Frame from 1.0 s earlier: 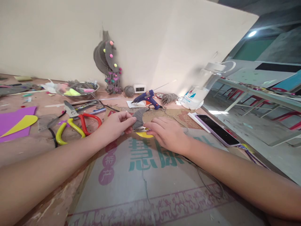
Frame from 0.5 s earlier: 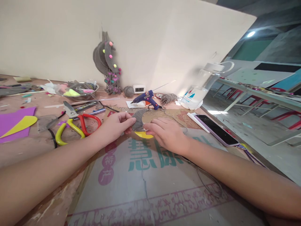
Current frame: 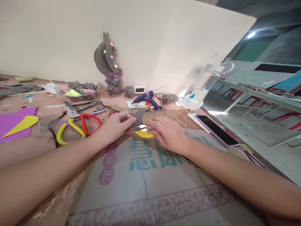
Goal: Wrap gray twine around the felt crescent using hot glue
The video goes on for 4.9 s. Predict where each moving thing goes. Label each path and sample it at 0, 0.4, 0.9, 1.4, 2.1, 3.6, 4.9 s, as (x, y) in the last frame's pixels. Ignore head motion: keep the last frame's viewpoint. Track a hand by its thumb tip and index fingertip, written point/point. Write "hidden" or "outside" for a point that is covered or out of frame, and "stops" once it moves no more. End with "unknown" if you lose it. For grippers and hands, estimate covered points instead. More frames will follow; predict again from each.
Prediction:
small pink metal thread snips: (143, 128) (143, 129) (143, 130) (145, 129) (143, 130) (143, 131) (158, 114)
right hand: (150, 131)/(147, 125) (149, 131)/(146, 126) (149, 131)/(145, 128) (150, 131)/(147, 125) (149, 133)/(146, 129) (150, 133)/(146, 129) (162, 112)/(158, 108)

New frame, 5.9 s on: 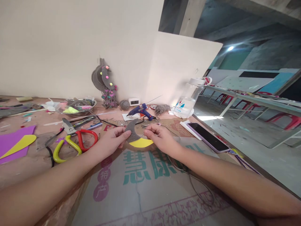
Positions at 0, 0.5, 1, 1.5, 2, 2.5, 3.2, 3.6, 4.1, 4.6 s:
yellow felt crescent partly wrapped in gray twine: (134, 137) (133, 134) (133, 132) (131, 131) stops
blue hot glue gun: (140, 110) (140, 110) (140, 110) (140, 110) (140, 110) (141, 109) (164, 120) (162, 129) (161, 133) (160, 133)
loose gray twine strand: (184, 170) (184, 169) (180, 164) (179, 158) stops
left hand: (132, 132)/(126, 141) (132, 131)/(129, 138) (131, 129)/(128, 137) (128, 127)/(124, 137) (130, 128)/(126, 136) (130, 127)/(129, 134) (129, 128)/(127, 135) stops
right hand: (146, 130)/(147, 137) (143, 135)/(145, 137) (149, 129)/(147, 131) (156, 122)/(150, 118) (157, 113)/(156, 109) (143, 116)/(144, 114) (158, 126)/(158, 127) (158, 135)/(158, 137) (157, 138)/(157, 137) (155, 137)/(157, 137)

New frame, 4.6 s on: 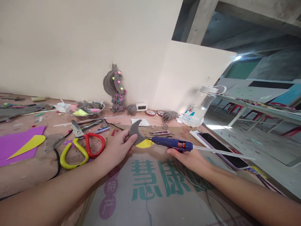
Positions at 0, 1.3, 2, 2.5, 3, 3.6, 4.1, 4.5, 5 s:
yellow felt crescent partly wrapped in gray twine: (140, 139) (139, 139) (141, 140) (141, 139) (141, 142) (142, 144) (142, 148) (143, 150) (143, 137)
blue hot glue gun: (172, 144) (170, 143) (164, 113) (150, 115) stops
loose gray twine strand: (195, 179) (195, 179) (195, 179) (195, 179) (195, 179) (195, 179) (195, 184) (196, 185) (198, 186)
left hand: (138, 136)/(135, 143) (138, 135)/(135, 142) (139, 136)/(136, 144) (139, 135)/(135, 144) (139, 136)/(134, 145) (140, 138)/(137, 147) (141, 140)/(138, 149) (143, 141)/(136, 152) (142, 137)/(140, 135)
right hand: (166, 147)/(167, 147) (166, 147)/(166, 144) (161, 118)/(159, 121) (149, 120)/(150, 117) (159, 136)/(151, 130) (156, 143)/(149, 140) (154, 145)/(155, 148) (155, 143)/(153, 144) (154, 148)/(156, 148)

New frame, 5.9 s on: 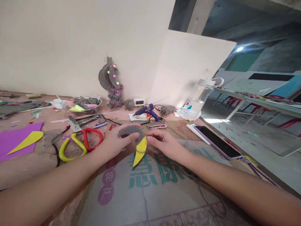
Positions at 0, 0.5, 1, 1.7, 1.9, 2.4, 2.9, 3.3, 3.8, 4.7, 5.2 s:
yellow felt crescent partly wrapped in gray twine: (142, 136) (142, 135) (142, 134) (142, 134) (143, 134) (142, 134) (138, 132) stops
blue hot glue gun: (147, 110) (147, 110) (147, 110) (146, 106) (152, 103) (168, 126) (163, 140) stops
left hand: (139, 133)/(141, 127) (139, 134)/(138, 137) (139, 134)/(139, 137) (139, 134)/(140, 138) (139, 134)/(139, 138) (139, 134)/(133, 145) (134, 130)/(130, 140) stops
right hand: (146, 138)/(145, 142) (150, 134)/(148, 140) (156, 118)/(156, 112) (147, 113)/(147, 113) (151, 112)/(149, 111) (163, 128)/(160, 135) (158, 146)/(158, 144) (157, 148)/(160, 146) (156, 148)/(160, 146) (155, 148)/(161, 148) (155, 147)/(159, 145)

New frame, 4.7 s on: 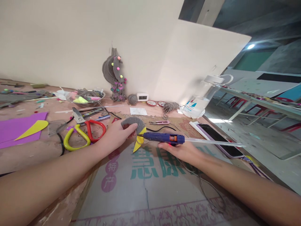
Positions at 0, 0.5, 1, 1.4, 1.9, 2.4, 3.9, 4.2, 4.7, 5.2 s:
blue hot glue gun: (165, 138) (166, 137) (167, 134) (168, 133) (168, 131) (169, 130) (150, 103) stops
right hand: (158, 143)/(163, 143) (158, 142)/(162, 141) (160, 139)/(163, 137) (161, 137)/(161, 134) (162, 135)/(161, 132) (162, 133)/(161, 131) (149, 108)/(151, 106) (158, 112)/(158, 112) (150, 137)/(149, 138) (154, 131)/(155, 133)

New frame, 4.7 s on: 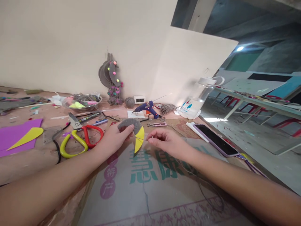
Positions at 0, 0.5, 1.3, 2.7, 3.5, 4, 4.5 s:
yellow felt crescent partly wrapped in gray twine: (138, 128) (140, 132) (142, 136) (144, 133) (142, 140) stops
loose gray twine strand: (189, 170) (189, 170) (192, 172) (195, 175) (193, 178) (193, 174) (197, 175)
left hand: (134, 126)/(131, 135) (135, 130)/(134, 138) (139, 133)/(133, 142) (140, 130)/(136, 139) (141, 135)/(134, 143) stops
right hand: (148, 140)/(147, 141) (152, 134)/(153, 135) (151, 135)/(152, 137) (147, 139)/(149, 143) (148, 138)/(146, 141) (156, 126)/(149, 130) (149, 135)/(149, 137)

